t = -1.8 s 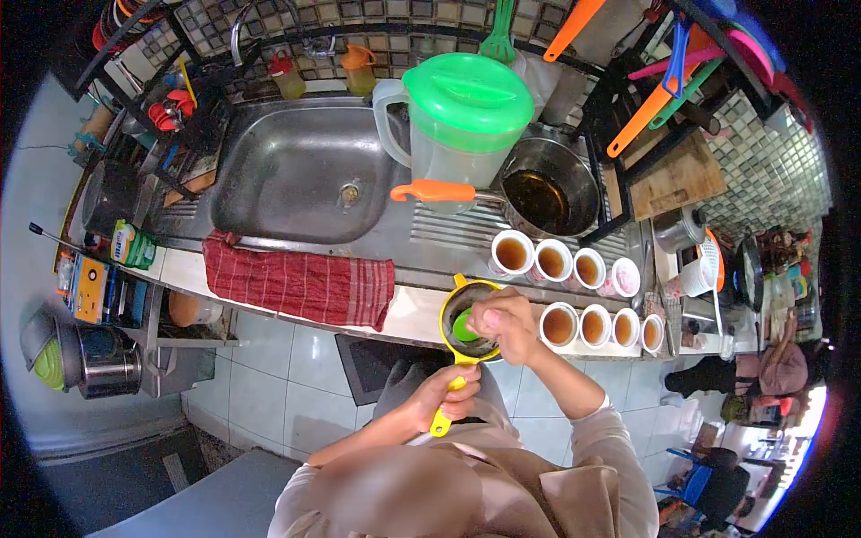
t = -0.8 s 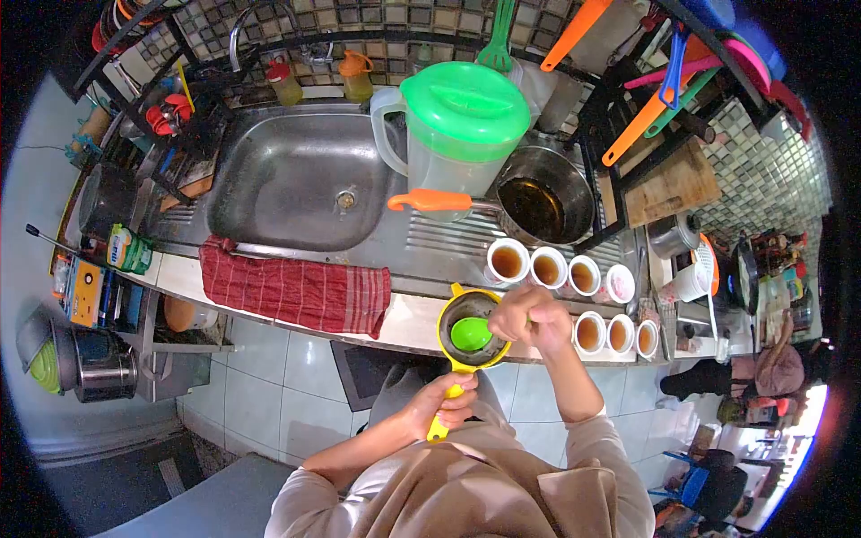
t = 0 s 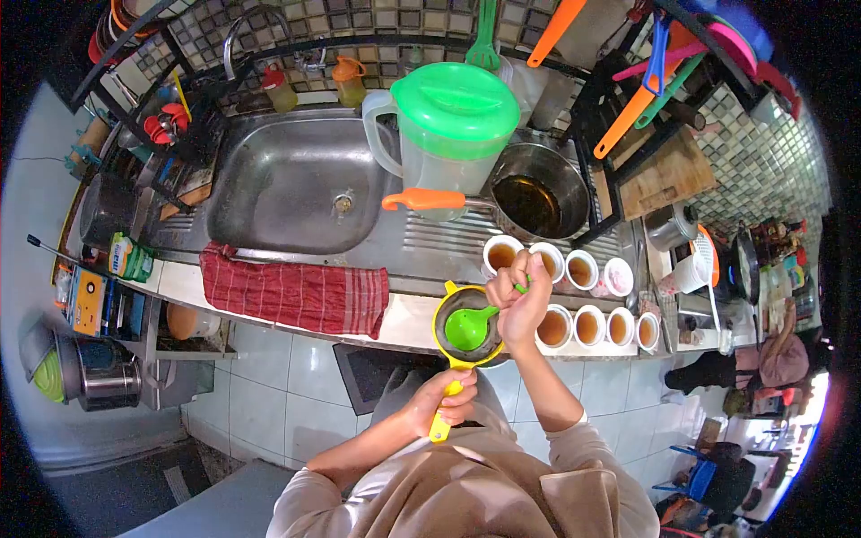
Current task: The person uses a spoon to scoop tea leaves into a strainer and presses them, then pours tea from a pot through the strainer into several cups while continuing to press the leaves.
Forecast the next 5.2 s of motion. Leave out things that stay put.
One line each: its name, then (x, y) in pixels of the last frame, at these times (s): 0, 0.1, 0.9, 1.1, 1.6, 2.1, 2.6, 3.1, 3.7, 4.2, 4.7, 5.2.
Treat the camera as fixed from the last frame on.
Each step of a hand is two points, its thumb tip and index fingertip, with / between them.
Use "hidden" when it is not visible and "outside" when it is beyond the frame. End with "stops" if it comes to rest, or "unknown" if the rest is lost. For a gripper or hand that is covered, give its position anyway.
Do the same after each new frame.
green plastic spoon: (474, 325) (474, 328) (481, 335) (482, 336) (465, 321) (482, 319) (474, 327) (477, 328) (479, 321) (451, 312) (449, 320) (470, 312)
left hand: (467, 370)/(461, 386) (468, 370)/(461, 387) (473, 371)/(467, 387) (473, 371)/(468, 386) (471, 369)/(465, 384) (466, 362)/(456, 386) (467, 366)/(464, 387) (470, 384)/(477, 380) (471, 371)/(464, 388) unknown
right hand: (538, 253)/(522, 286) (540, 261)/(521, 294) (509, 242)/(500, 276) (543, 264)/(526, 293) (497, 316)/(494, 341) (477, 395)/(464, 390) (459, 418)/(458, 410) (469, 428)/(469, 421) (498, 384)/(492, 381) (464, 313)/(484, 326) (464, 296)/(466, 324) (532, 285)/(516, 319)

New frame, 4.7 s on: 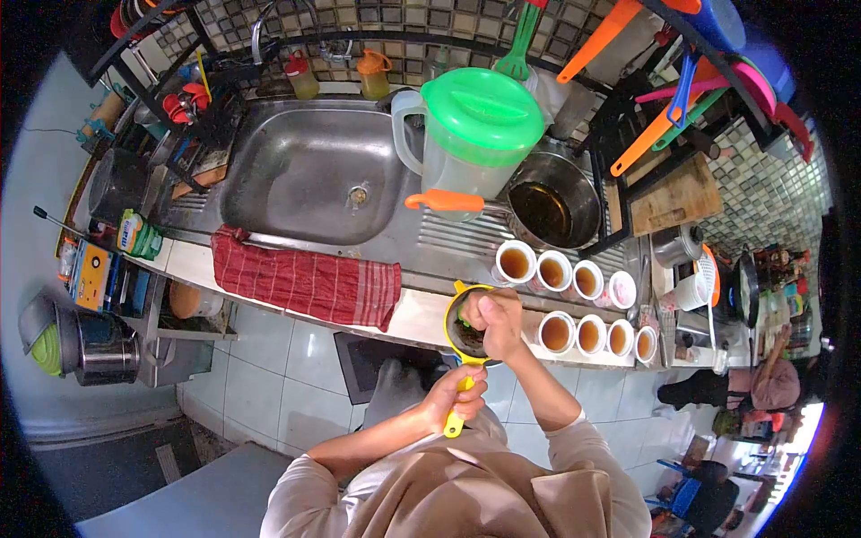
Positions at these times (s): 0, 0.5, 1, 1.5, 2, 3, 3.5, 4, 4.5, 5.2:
green plastic spoon: (464, 320) (485, 315) (462, 321) (462, 315) (467, 315) (476, 323) (463, 321) (467, 317) (487, 316) (482, 323)
right hand: (481, 299)/(479, 325) (545, 294)/(526, 324) (477, 333)/(495, 343) (482, 318)/(491, 337) (499, 307)/(495, 334) (510, 338)/(519, 349) (478, 326)/(493, 341) (507, 315)/(504, 338) (565, 315)/(545, 338) (537, 334)/(536, 348)

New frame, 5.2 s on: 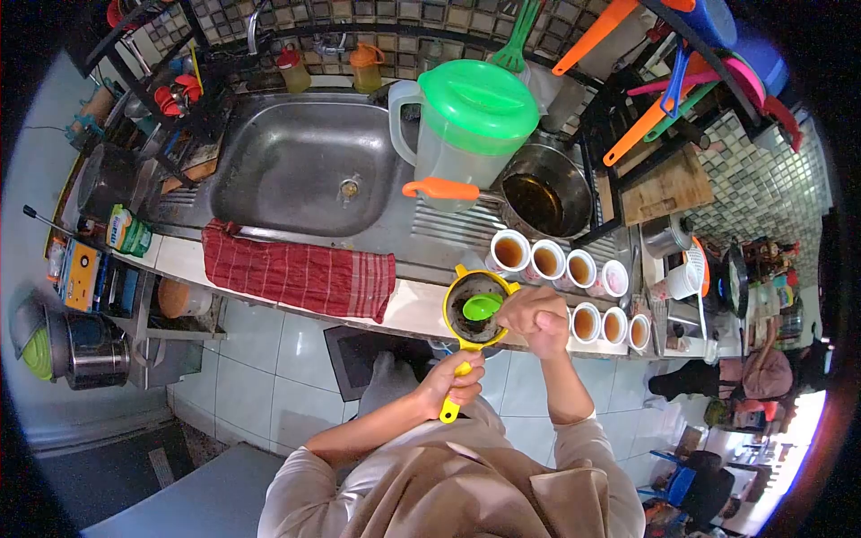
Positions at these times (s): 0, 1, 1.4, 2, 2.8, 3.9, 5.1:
right hand: (540, 315)/(538, 331) (541, 344)/(531, 350) (563, 335)/(547, 345) (513, 377)/(507, 371) (485, 395)/(476, 391) (511, 294)/(515, 306) (531, 311)/(531, 329)

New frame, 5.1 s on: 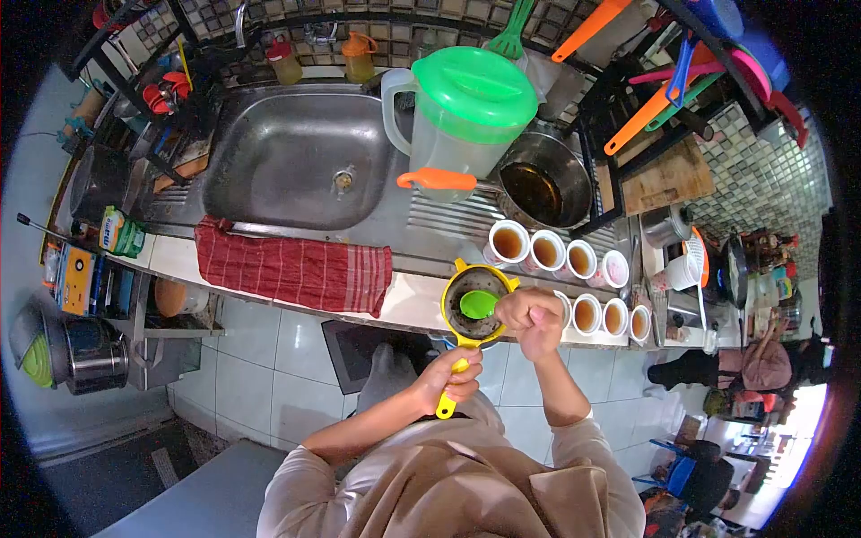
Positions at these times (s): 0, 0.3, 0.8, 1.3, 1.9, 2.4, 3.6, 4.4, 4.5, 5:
yellow tea strainer: (472, 330) (470, 325) (472, 328) (495, 327) (484, 328) stops
green plastic spoon: (480, 304) (463, 298) (468, 299) (503, 296) (502, 305) (482, 304) stops
left hand: (475, 349)/(465, 365) (474, 350)/(462, 366) (474, 350)/(464, 364) (499, 345)/(491, 364) (494, 348)/(487, 364) (481, 351)/(474, 367) (476, 345)/(483, 364) (445, 360)/(437, 360) (442, 355)/(434, 361) (473, 352)/(482, 369)
right hand: (532, 306)/(533, 325) (491, 304)/(501, 314) (492, 297)/(500, 314) (606, 340)/(581, 342) (600, 350)/(574, 356) (540, 278)/(524, 311) (505, 275)/(496, 306) (505, 290)/(497, 316) stops

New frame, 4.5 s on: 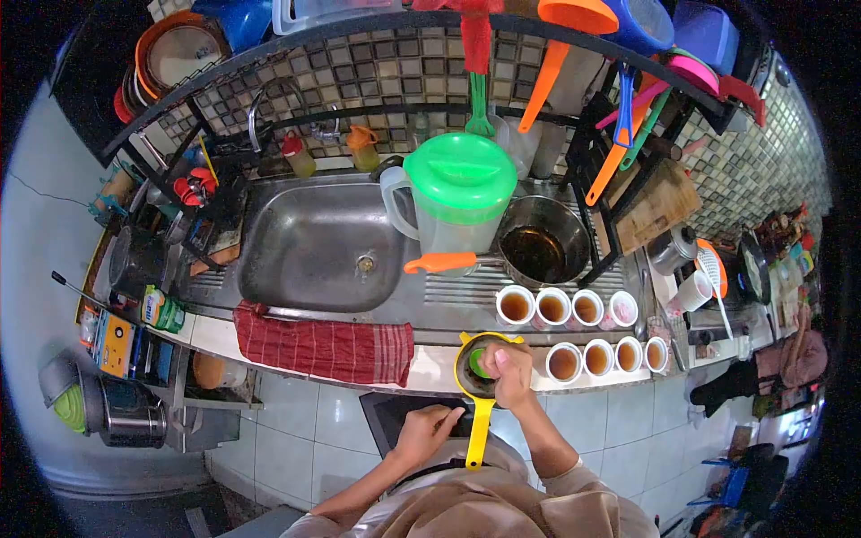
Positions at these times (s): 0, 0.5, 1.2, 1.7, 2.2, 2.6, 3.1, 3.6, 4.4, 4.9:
green plastic spoon: (479, 362) (479, 363) (482, 362) (488, 360) (507, 354) (493, 360) (504, 354) (497, 361) (488, 363) (502, 373)
left hand: (459, 413)/(454, 419) (486, 407)/(497, 421) (484, 402)/(488, 422) (483, 398)/(487, 423) (476, 391)/(487, 422) (476, 392)/(497, 410) (480, 402)/(498, 406) (477, 394)/(498, 413) (476, 391)/(490, 419) (478, 392)/(491, 420)
right hand: (497, 352)/(497, 374) (498, 348)/(496, 370) (507, 359)/(503, 380) (524, 370)/(515, 387) (545, 415)/(529, 416) (489, 442)/(488, 431) (484, 448)/(476, 427) (497, 441)/(489, 429) (509, 435)/(501, 431) (527, 442)/(533, 434)

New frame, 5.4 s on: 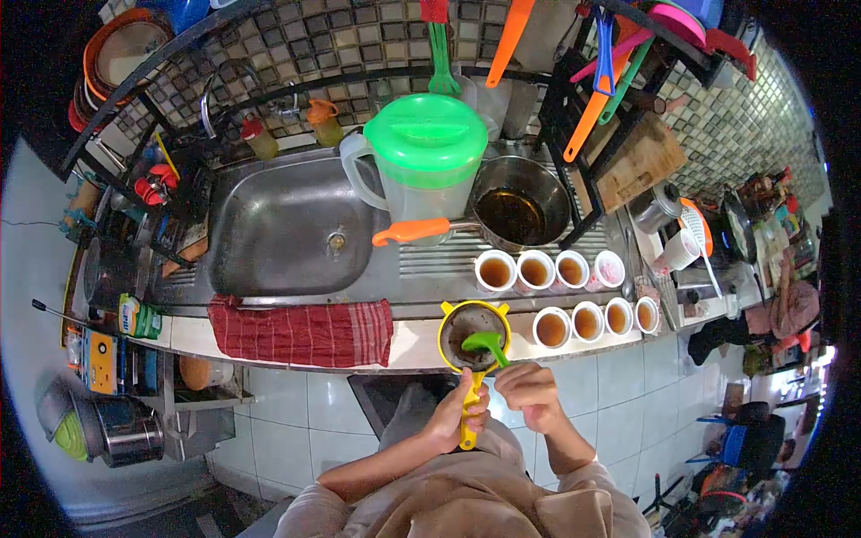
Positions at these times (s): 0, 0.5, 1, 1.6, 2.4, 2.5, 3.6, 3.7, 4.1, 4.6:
green plastic spoon: (488, 344) (479, 342) (463, 339) (455, 336) (476, 334) (482, 338) (457, 337) stops
right hand: (544, 412)/(527, 405) (533, 381)/(521, 386) (500, 340)/(508, 340) (475, 326)/(487, 338) (553, 345)/(547, 354) (535, 362)/(537, 359) (474, 321)/(483, 335) (476, 316)/(483, 332) (481, 309)/(488, 328) (503, 305)/(502, 324)

